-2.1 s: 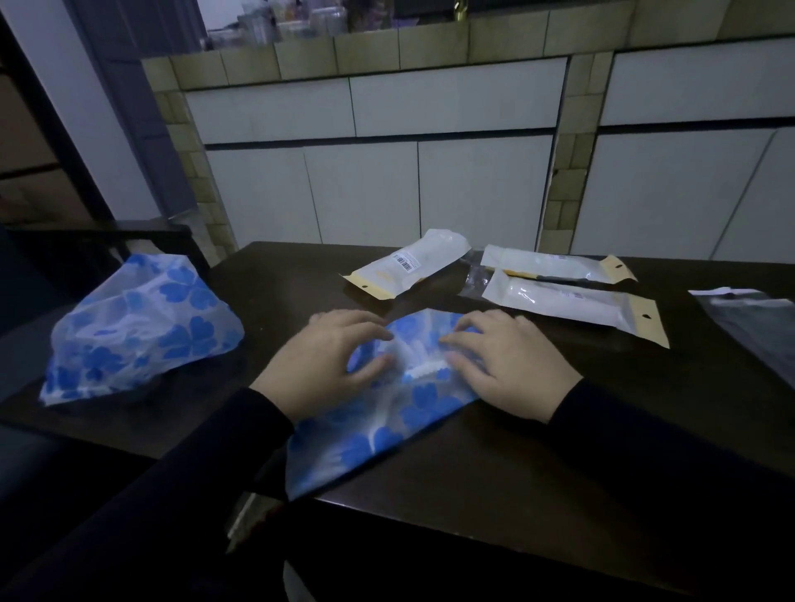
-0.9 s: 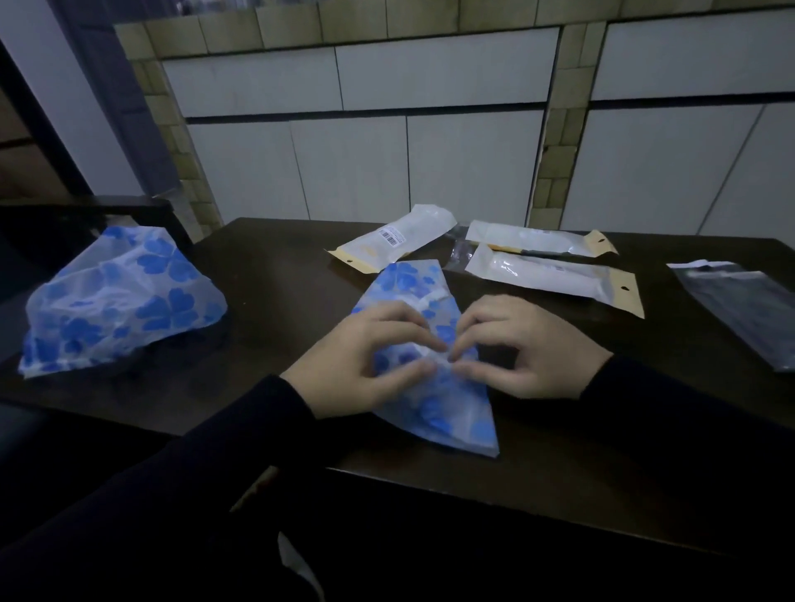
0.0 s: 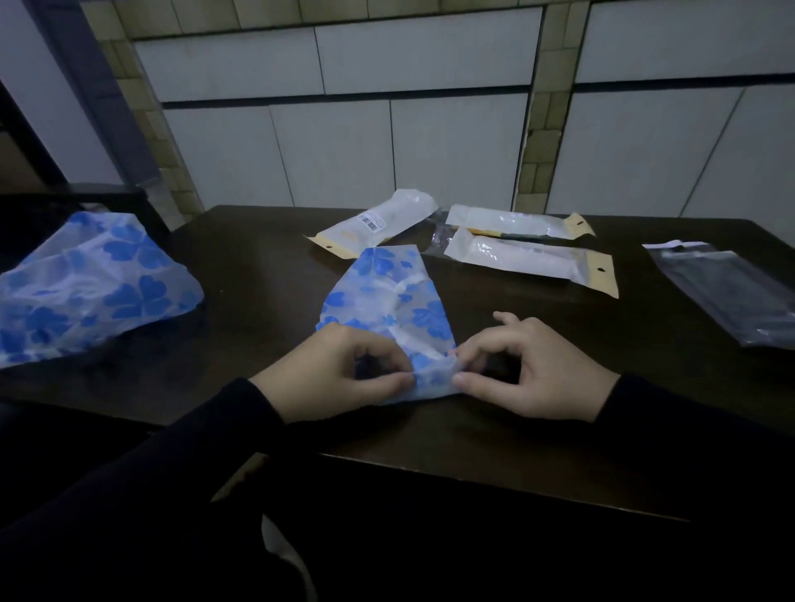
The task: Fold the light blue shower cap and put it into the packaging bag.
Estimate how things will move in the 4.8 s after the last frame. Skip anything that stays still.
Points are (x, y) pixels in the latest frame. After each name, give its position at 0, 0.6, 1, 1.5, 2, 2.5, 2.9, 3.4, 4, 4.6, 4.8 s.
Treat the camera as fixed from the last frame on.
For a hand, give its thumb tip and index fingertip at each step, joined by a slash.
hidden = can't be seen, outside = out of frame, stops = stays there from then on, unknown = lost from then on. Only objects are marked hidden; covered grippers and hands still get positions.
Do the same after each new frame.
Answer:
light blue floral shower cap: (391, 320) (390, 318) (390, 312) (389, 311) (390, 311) (386, 310) (387, 306) (390, 308) (387, 300) (386, 293) (389, 292)
left hand: (414, 381)/(412, 384) (419, 394)/(425, 383) (418, 401)/(415, 378) (404, 350)/(381, 362) (397, 359)/(382, 350) (392, 382)/(393, 363) (384, 354)/(379, 359) (374, 338)/(366, 343) (375, 351)/(385, 341) (376, 331)/(369, 336) (375, 321)/(363, 325)
right hand: (451, 375)/(452, 374) (449, 380)/(440, 378) (447, 372)/(441, 372) (429, 334)/(437, 345) (432, 341)/(442, 340) (438, 366)/(421, 348) (437, 348)/(429, 345) (425, 323)/(445, 349) (415, 345)/(410, 343) (411, 318)/(417, 318) (411, 304)/(422, 315)

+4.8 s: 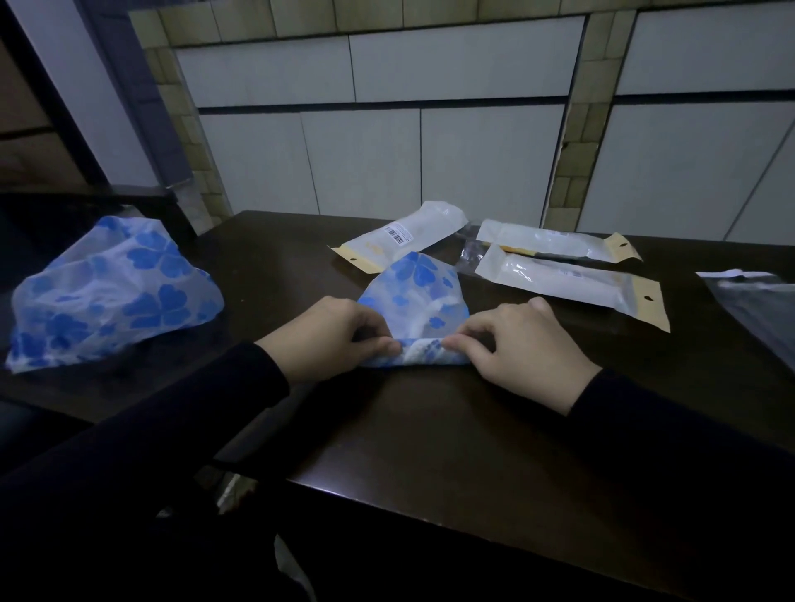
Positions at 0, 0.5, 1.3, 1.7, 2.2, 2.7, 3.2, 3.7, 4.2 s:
light blue floral shower cap: (415, 314) (417, 312) (417, 309) (418, 312) (420, 320) (427, 314) (427, 314) (426, 326) (428, 324)
left hand: (399, 344)/(386, 347) (403, 345)/(392, 341) (399, 363)/(398, 346) (396, 353)/(390, 353) (393, 337)/(383, 342) (393, 341)/(415, 336) (407, 351)/(407, 345) (402, 342)/(398, 337) (407, 338)/(410, 337)
right hand: (438, 329)/(449, 339) (440, 331)/(444, 334) (447, 353)/(437, 330) (453, 345)/(444, 338) (457, 323)/(454, 330) (453, 336)/(442, 333) (450, 337)/(444, 326) (455, 323)/(459, 324) (452, 328)/(443, 324)

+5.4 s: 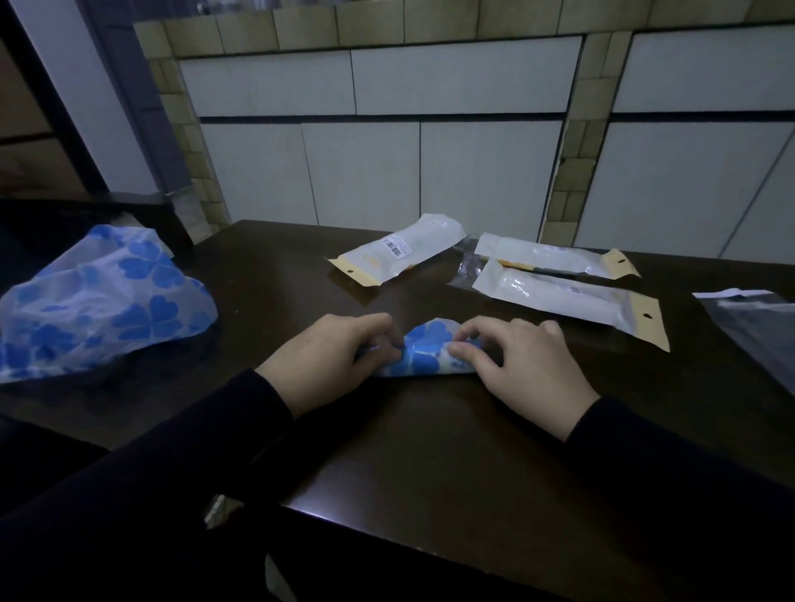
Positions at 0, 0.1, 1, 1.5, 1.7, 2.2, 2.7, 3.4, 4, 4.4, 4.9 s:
light blue floral shower cap: (427, 350) (426, 350) (433, 356) (428, 353) (425, 347) (424, 343) (432, 348) (508, 326) (519, 331) (482, 304) (481, 309)
clear packaging bag with white header: (761, 336) (761, 336) (761, 336) (761, 336) (761, 336) (761, 336) (761, 336) (761, 336) outside (674, 411) (593, 431)
left hand: (397, 351)/(399, 351) (399, 347)/(395, 349) (417, 362)/(422, 351) (412, 338)/(416, 335) (411, 328)/(415, 326) (420, 362)/(418, 326) (425, 363)/(422, 334) (499, 342)/(506, 317) (508, 349)/(513, 322) (473, 318)/(473, 295) (475, 319)/(476, 297)
right hand: (450, 336)/(452, 335) (451, 334)/(449, 330) (444, 349)/(437, 338) (443, 344)/(444, 334) (441, 325)/(442, 328) (435, 338)/(435, 321) (446, 345)/(441, 324) (680, 306)/(692, 287) (690, 330)/(747, 286) (587, 351)/(604, 334) (553, 414)/(557, 384)

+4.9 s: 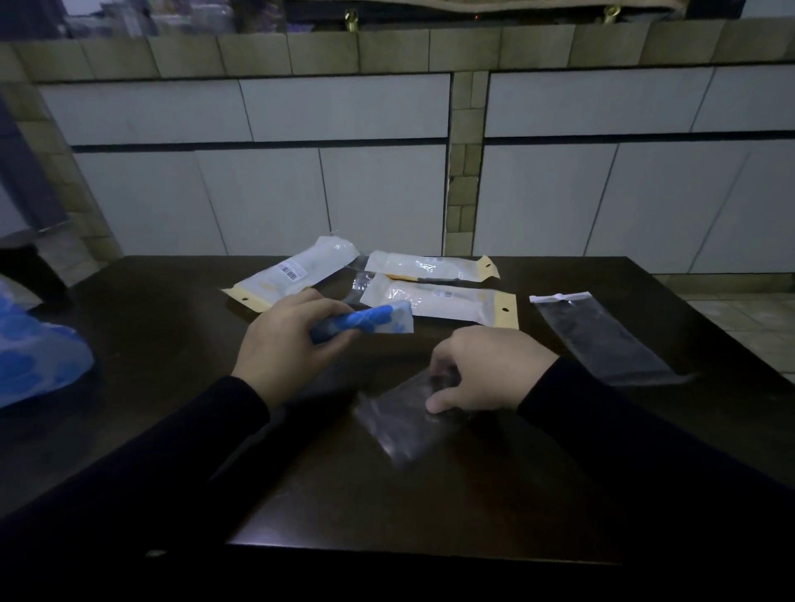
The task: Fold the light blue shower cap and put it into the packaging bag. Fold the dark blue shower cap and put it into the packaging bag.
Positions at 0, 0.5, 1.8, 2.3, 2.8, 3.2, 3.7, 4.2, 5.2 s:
light blue floral shower cap: (358, 321) (347, 332) (304, 379) (342, 376) (340, 370) (370, 368) (394, 366) (369, 336) (410, 327)
clear packaging bag with white header: (422, 410) (433, 385) (434, 381) (410, 367) (427, 366) (409, 366) (408, 366) (375, 337) (419, 329)
left hand: (353, 331)/(352, 311) (352, 339)/(354, 322) (283, 398)/(293, 380) (344, 384)/(347, 366) (314, 360)/(300, 361) (322, 354)/(316, 356) (343, 350)/(347, 345) (287, 359)/(270, 335) (21, 360)/outside
right hand: (424, 403)/(430, 378) (373, 396)/(335, 380) (375, 377)/(367, 370) (368, 361)/(355, 354) (378, 349)/(366, 345) (390, 372)/(377, 343) (388, 362)/(377, 334) (356, 327)/(357, 309) (70, 372)/(72, 313)

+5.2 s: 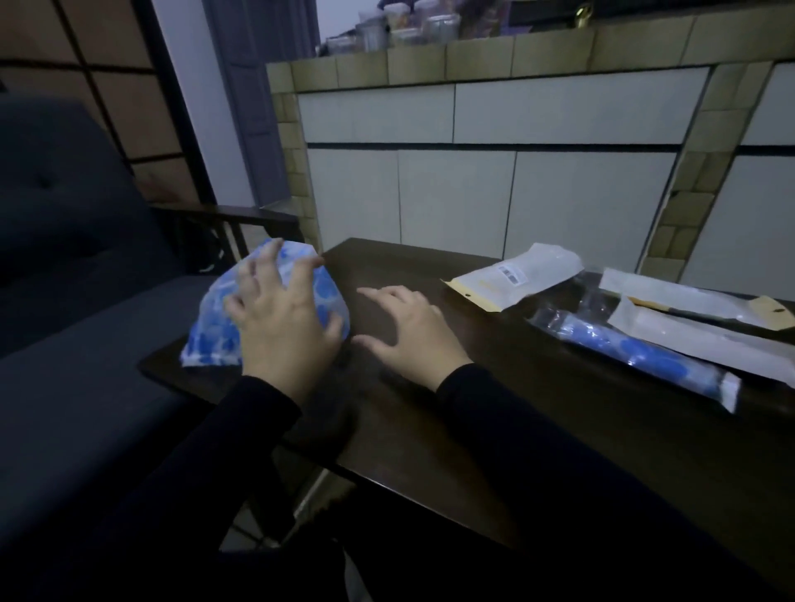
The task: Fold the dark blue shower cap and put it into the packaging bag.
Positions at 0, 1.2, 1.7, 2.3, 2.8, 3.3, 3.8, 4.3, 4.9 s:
dark blue floral shower cap: (263, 305) (514, 313) (516, 339) (546, 370) (485, 399) (498, 406) (505, 411) (474, 397) (465, 447)
left hand: (330, 315)/(313, 267) (528, 236)/(519, 261) (477, 264)/(470, 273) (533, 298)/(545, 292) (511, 297)/(470, 314) (486, 366)/(479, 352) (459, 334)/(443, 336) (445, 289)/(446, 282) (406, 322)/(401, 332)
right hand: (356, 333)/(361, 283) (602, 261)/(595, 275) (607, 287)/(603, 311) (596, 267)/(601, 278) (556, 309)/(551, 271) (551, 314)/(523, 267) (550, 286)/(551, 296) (535, 303)/(524, 286) (477, 332)/(467, 315)

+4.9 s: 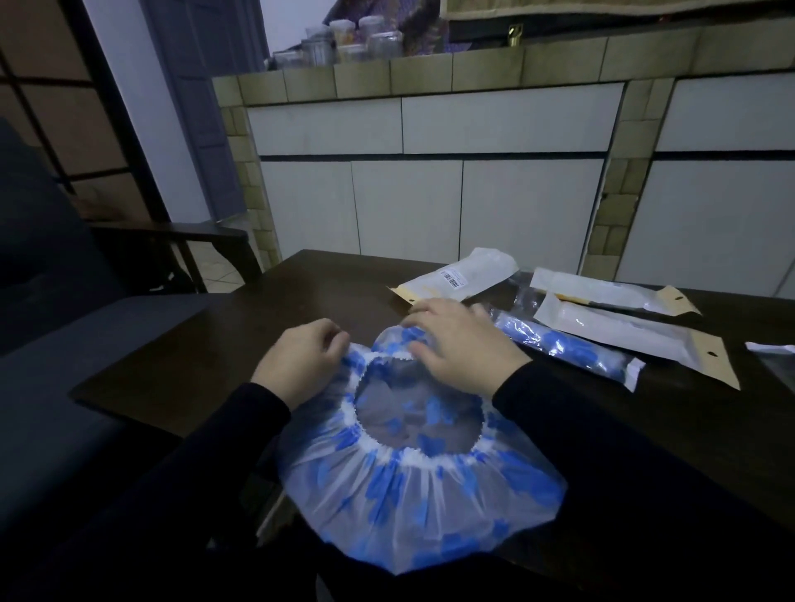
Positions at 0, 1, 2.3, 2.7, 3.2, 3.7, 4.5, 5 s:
dark blue floral shower cap: (417, 447) (411, 394) (424, 409) (454, 374) (447, 368) (452, 383) (448, 381) (388, 422)
left hand: (345, 330)/(343, 340) (406, 360)/(369, 329) (433, 469)/(434, 434) (392, 409)/(384, 407) (353, 345)/(347, 359) (391, 337)/(379, 331) (431, 378)/(413, 338) (373, 379)/(355, 384)
right hand: (409, 335)/(403, 319) (423, 371)/(433, 339) (509, 485)/(496, 464) (526, 349)/(524, 355) (520, 341)/(536, 368) (505, 349)/(506, 317) (467, 393)/(479, 346) (451, 390)/(444, 361)

